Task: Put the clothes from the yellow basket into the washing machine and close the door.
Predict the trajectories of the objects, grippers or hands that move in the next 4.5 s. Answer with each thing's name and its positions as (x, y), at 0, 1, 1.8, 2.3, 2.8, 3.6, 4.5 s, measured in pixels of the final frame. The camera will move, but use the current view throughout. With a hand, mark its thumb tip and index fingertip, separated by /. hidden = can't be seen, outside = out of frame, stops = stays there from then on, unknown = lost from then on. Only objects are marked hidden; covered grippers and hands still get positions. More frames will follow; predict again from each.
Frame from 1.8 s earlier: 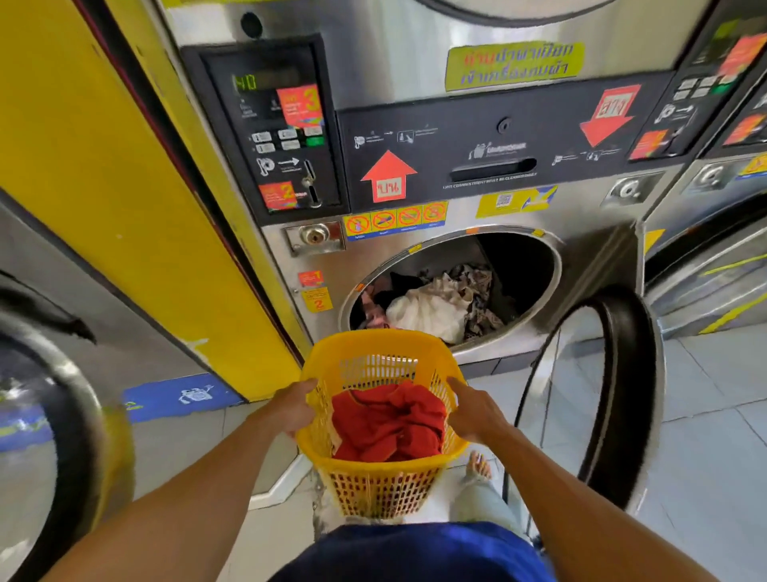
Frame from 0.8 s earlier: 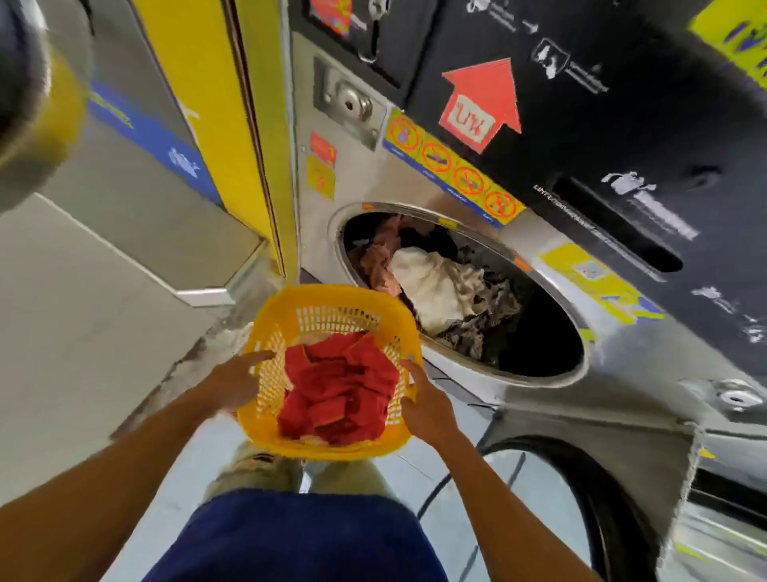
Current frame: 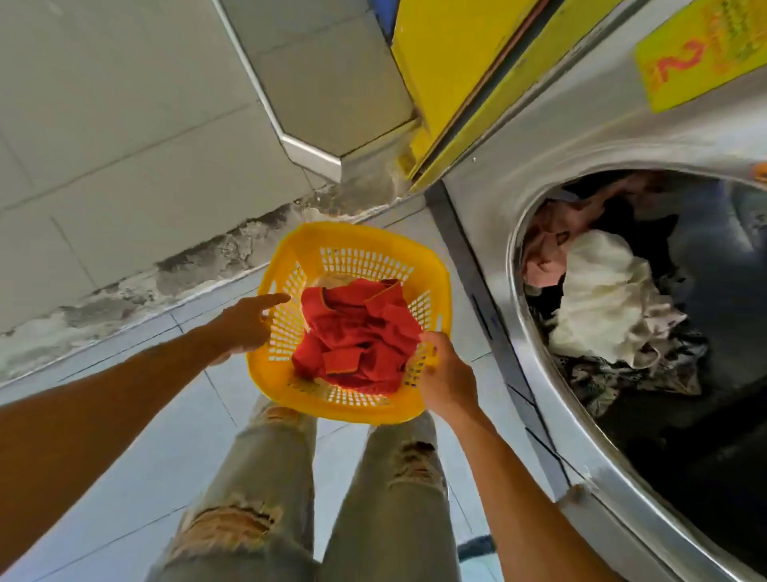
yellow plastic laundry basket: (351, 322) (420, 297) stops
dark red garment with orange trim: (357, 336) (357, 336) (462, 373) (691, 335) (620, 346) stops
bunch of cream and striped clothes: hidden (396, 283) (396, 283) (396, 283) (403, 289) (430, 324) (597, 249)
left hand: (261, 336)/(289, 298) (363, 286)/(384, 272) (483, 343)/(495, 340) (641, 332)/(645, 310) (408, 319)/(405, 311) (433, 324)/(436, 325) (514, 286)/(521, 271)
right hand: (431, 370)/(419, 336) (431, 284)/(451, 262) (462, 370)/(474, 328) (668, 358)/(721, 332) (431, 304)/(432, 285) (447, 330)/(446, 339) (621, 281)/(618, 274)

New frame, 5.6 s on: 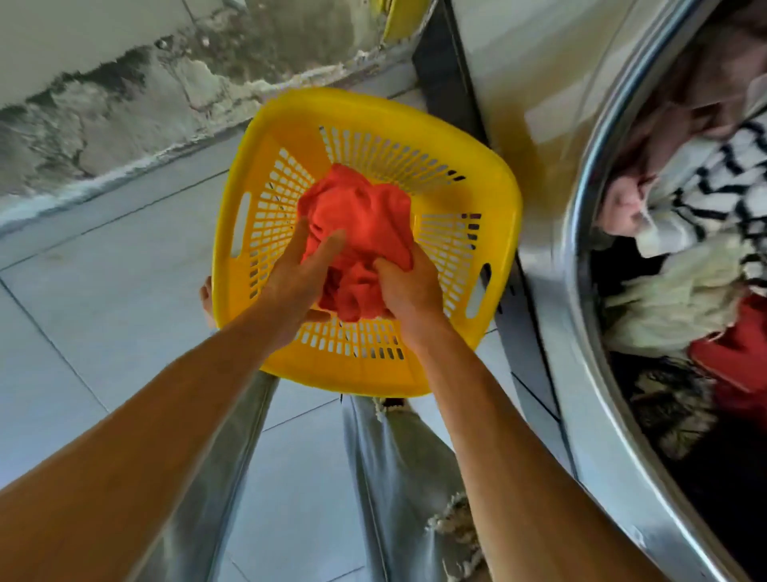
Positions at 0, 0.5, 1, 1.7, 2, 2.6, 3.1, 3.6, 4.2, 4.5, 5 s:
yellow plastic laundry basket: (366, 240) (366, 240) (366, 240) (341, 235) (209, 190) outside outside stops
bright red-orange garment: (355, 238) outside outside (748, 302) stops
left hand: (357, 234)/(333, 212) outside (625, 388)/(613, 297) (210, 284)/(195, 208) outside outside outside unknown

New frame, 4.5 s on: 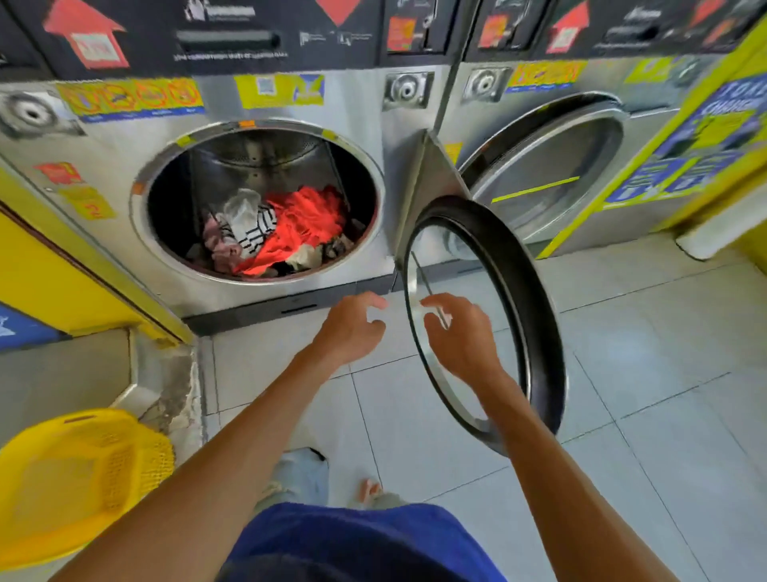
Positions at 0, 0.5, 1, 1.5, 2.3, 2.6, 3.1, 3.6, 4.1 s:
steel machine door with large round window: (482, 324) (460, 329) (372, 330) (336, 281) (317, 252) (314, 245) (318, 244) (324, 247) (325, 246)
left hand: (376, 323)/(387, 307) (442, 327)/(457, 312) (383, 338)/(398, 324) (223, 303)/(223, 265) (161, 222)/(146, 174) (165, 204)/(143, 168) (156, 192)/(136, 175) (168, 203)/(143, 181) (158, 194)/(142, 177)
right hand: (432, 314)/(424, 301) (531, 301)/(530, 279) (397, 299)/(402, 300) (254, 231)/(263, 255) (187, 175)/(186, 193) (185, 154)/(180, 172) (185, 152)/(179, 169) (177, 158)/(167, 163) (172, 154)/(162, 159)

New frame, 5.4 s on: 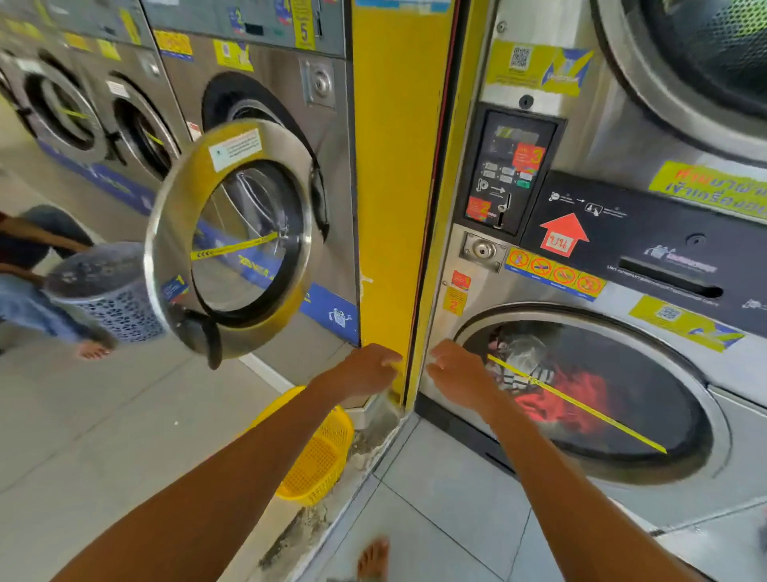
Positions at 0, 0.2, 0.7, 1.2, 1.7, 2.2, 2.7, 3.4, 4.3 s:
round chrome washer door with black handle: (230, 240) (230, 240) (230, 240) (214, 246) (208, 234) (190, 202) (206, 181) (234, 157) (250, 147)
left hand: (389, 368)/(400, 362) (359, 396)/(370, 379) (263, 376)/(283, 356) (164, 296)/(179, 243) (117, 273)/(125, 225) (91, 195)/(117, 195) (93, 159)/(104, 159) (148, 121)/(158, 118) (194, 134)/(191, 98)
right hand: (433, 362)/(434, 353) (412, 387)/(412, 384) (318, 364)/(325, 336) (202, 270)/(210, 247) (139, 205)/(149, 180) (119, 179)/(121, 163) (135, 145)/(141, 102) (177, 121)/(180, 82) (207, 116)/(213, 82)

